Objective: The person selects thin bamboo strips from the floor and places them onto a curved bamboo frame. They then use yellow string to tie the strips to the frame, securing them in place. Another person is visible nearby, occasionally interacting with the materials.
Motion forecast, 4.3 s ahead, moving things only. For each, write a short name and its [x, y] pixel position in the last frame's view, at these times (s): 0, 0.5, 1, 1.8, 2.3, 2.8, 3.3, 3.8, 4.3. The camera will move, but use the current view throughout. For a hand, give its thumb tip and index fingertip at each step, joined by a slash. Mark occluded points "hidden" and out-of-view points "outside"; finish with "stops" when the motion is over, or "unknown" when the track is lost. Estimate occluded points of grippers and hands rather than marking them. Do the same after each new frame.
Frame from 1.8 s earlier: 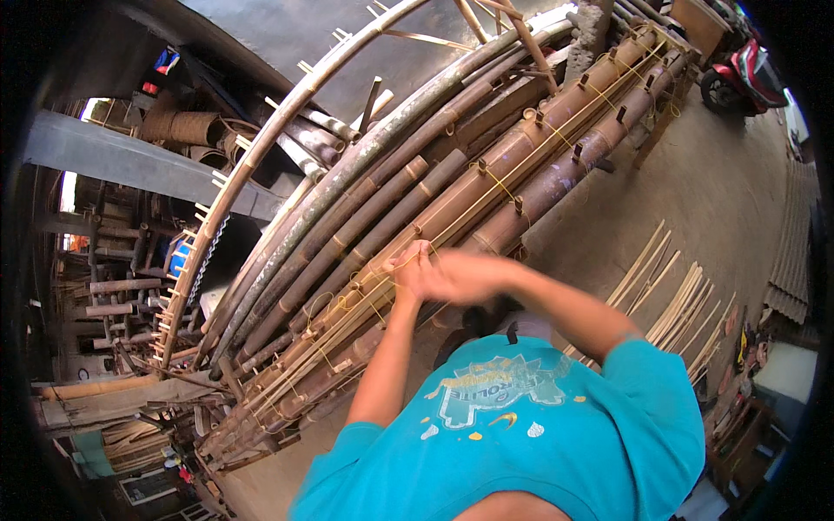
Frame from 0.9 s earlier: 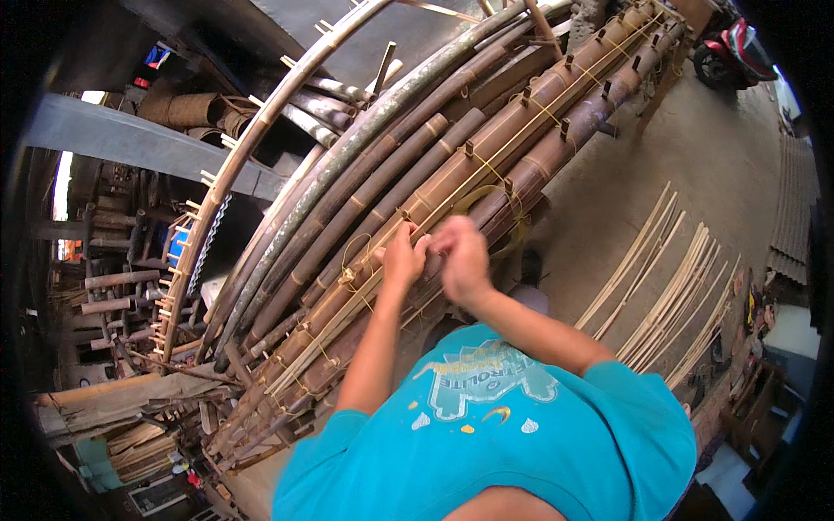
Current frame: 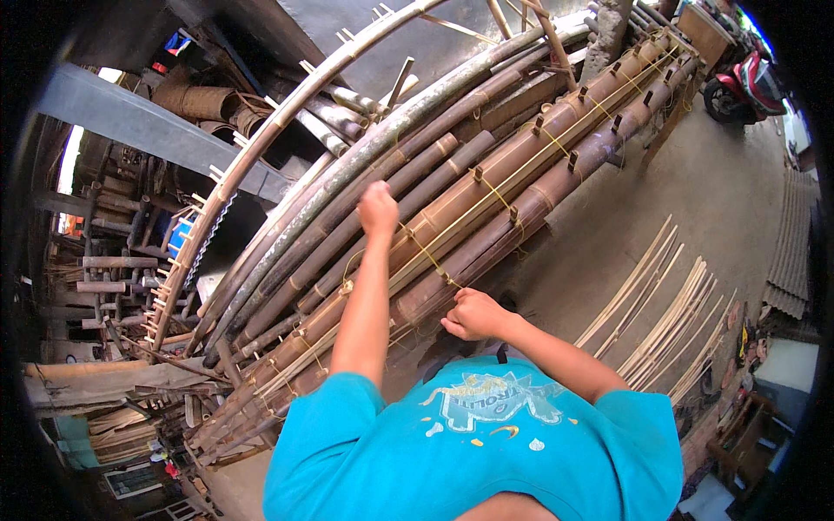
yellow string: [424, 253] [369, 313] [339, 309] [373, 317] [298, 358] [308, 362] [288, 392] [261, 377] [277, 390]
left hand: [387, 187]/[392, 191] [361, 302]/[357, 294] [365, 299]/[368, 295] [327, 256]/[329, 252] [325, 338]/[322, 330] [316, 336]/[323, 335] [284, 294]/[289, 292] [293, 365]/[296, 359] [283, 359]/[292, 359]
right hand: [445, 321]/[459, 323] [409, 329]/[398, 332] [310, 268]/[328, 273] [456, 338]/[439, 341] [263, 367]/[269, 358] [318, 397]/[336, 398] [322, 413]/[320, 402] [236, 375]/[243, 377] [296, 413]/[313, 415]

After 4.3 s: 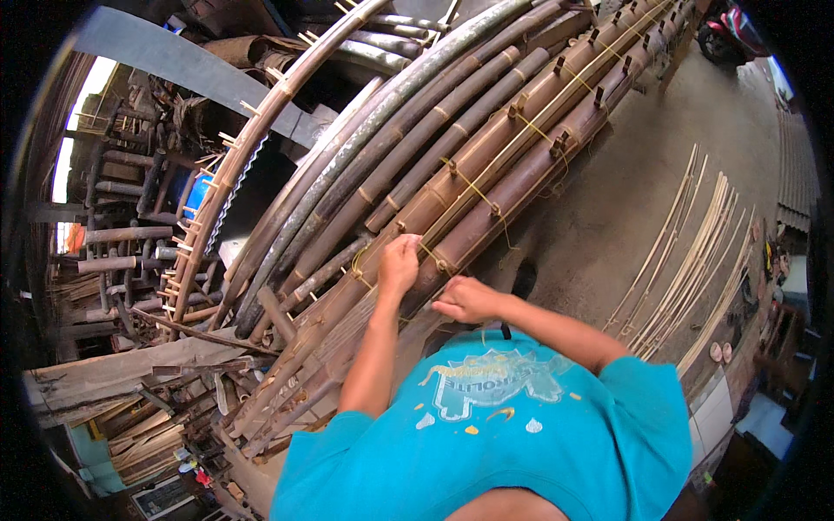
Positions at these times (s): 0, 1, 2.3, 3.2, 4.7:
yellow string: [429, 254] [364, 286] [541, 143] stops
left hand: [412, 230]/[418, 235] [383, 292]/[376, 282] [438, 216]/[437, 202] [552, 328]/[545, 323] [571, 352]/[564, 351]
right hand: [435, 308]/[454, 310] [320, 322]/[336, 328] [525, 324]/[515, 331] [549, 357]/[540, 358] [582, 375]/[583, 375]

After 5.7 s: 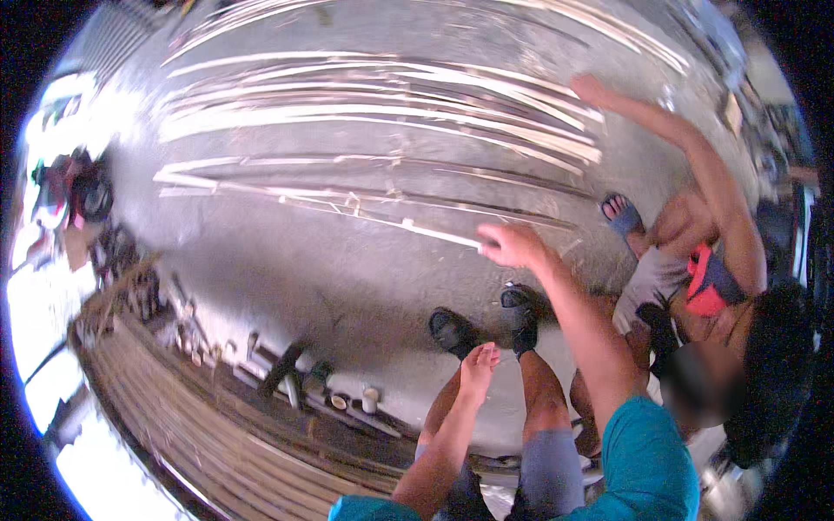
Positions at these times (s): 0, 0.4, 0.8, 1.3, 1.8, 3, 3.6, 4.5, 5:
long thin bamboo strip: [354, 212] [288, 332] [276, 367] [305, 389] [315, 407] [291, 398] [277, 338] [293, 458] outside
long thin bamboo strip: hidden hidden hidden hidden hidden hidden [280, 310] [254, 306] [254, 306]
long thin bamboo strip: hidden hidden hidden hidden hidden hidden [229, 379] [211, 369] [211, 369]
small pale bamboo tie: hidden [261, 347] [272, 416] [280, 431] [287, 455] [226, 433] hidden hidden hidden
left hand: [486, 344]/[490, 343] [309, 391]/[324, 373] [319, 469]/[323, 453] [324, 486]/[323, 466] [337, 485]/[335, 467] [350, 491]/[335, 472] [293, 411]/[292, 396] outside outside
right hand: [484, 249]/[484, 235] [395, 451]/[411, 440] [265, 415]/[279, 404] [266, 421]/[278, 420] [288, 456]/[297, 457] [232, 457]/[229, 426] [374, 454]/[387, 454] [399, 431]/[407, 389] outside

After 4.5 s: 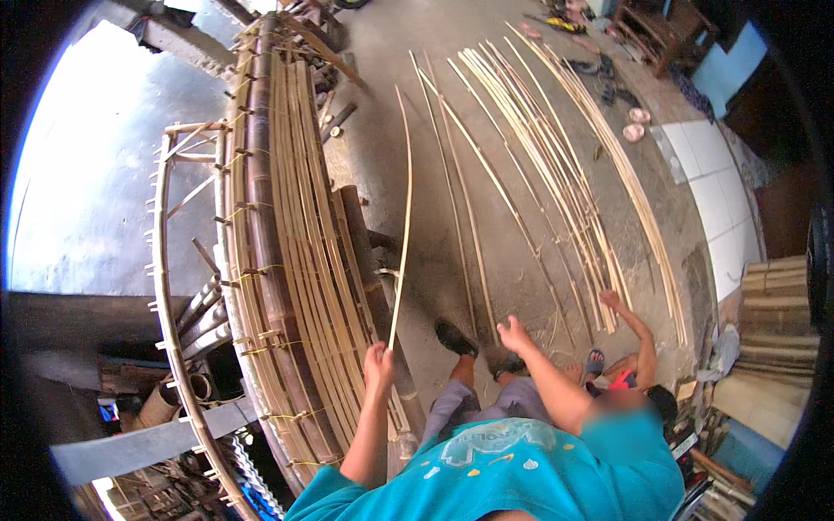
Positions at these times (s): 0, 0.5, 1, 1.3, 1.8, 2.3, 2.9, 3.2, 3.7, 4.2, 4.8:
long thin bamboo strip: [399, 284] [301, 327] [261, 337] [220, 255] [241, 176] [268, 141] [248, 240] [217, 255] [228, 205] [227, 171] [219, 98]
left hand: [392, 351]/[387, 347] [288, 463]/[277, 458] outside outside [62, 338]/[65, 348] [217, 503]/[211, 502] outside outside outside [231, 187]/[227, 196] [236, 214]/[243, 225]
right hand: [496, 324]/[509, 314] [324, 270]/[314, 238] [249, 287]/[247, 249] [262, 199]/[274, 171] [316, 169]/[330, 153] [301, 56]/[308, 53] outside [236, 13]/[223, 9] [192, 107]/[195, 106] [219, 140]/[220, 143] [209, 37]/[206, 40]

